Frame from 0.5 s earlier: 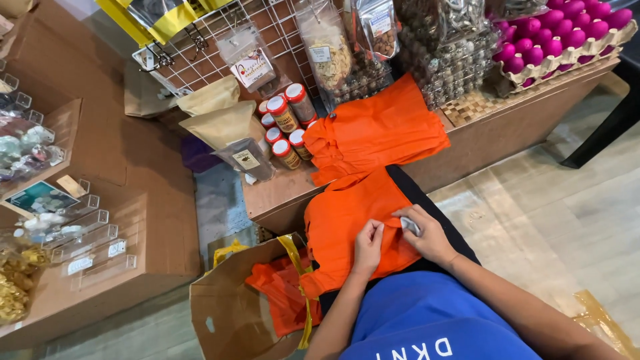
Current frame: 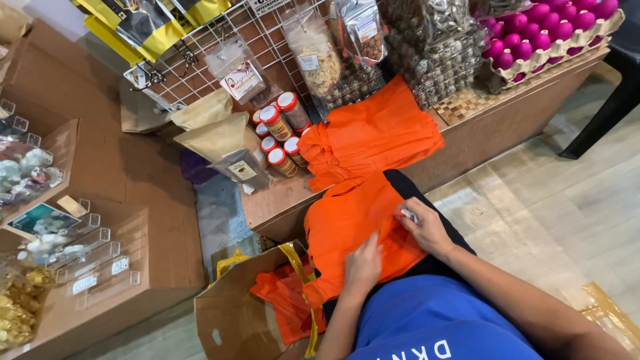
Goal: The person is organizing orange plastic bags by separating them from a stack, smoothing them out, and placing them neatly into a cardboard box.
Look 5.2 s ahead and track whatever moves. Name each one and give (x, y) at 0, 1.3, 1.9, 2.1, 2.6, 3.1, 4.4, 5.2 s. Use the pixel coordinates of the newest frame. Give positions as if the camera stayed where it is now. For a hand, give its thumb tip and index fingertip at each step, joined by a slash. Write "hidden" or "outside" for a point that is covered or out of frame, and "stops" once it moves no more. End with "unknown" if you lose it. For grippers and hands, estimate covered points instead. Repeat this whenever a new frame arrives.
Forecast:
orange plastic bag: (358, 232) (372, 230) (367, 232) (366, 232) (370, 226) (374, 220) (370, 225) (377, 222)
small white wiping cloth: (408, 215) (317, 177) (342, 185) (352, 188) (375, 195) (319, 270) (384, 215) (434, 165)
left hand: (381, 246)/(377, 232) (294, 213)/(296, 211) (289, 221)/(293, 222) (321, 235)/(310, 232) (355, 283)/(341, 281) (329, 271)/(323, 252) (333, 269)/(329, 260) (312, 205)/(299, 201)
right hand: (399, 216)/(397, 214) (322, 190)/(315, 174) (386, 170)/(388, 167) (392, 161)/(383, 152) (375, 205)/(370, 193) (332, 271)/(307, 263) (404, 217)/(378, 206) (429, 149)/(432, 160)

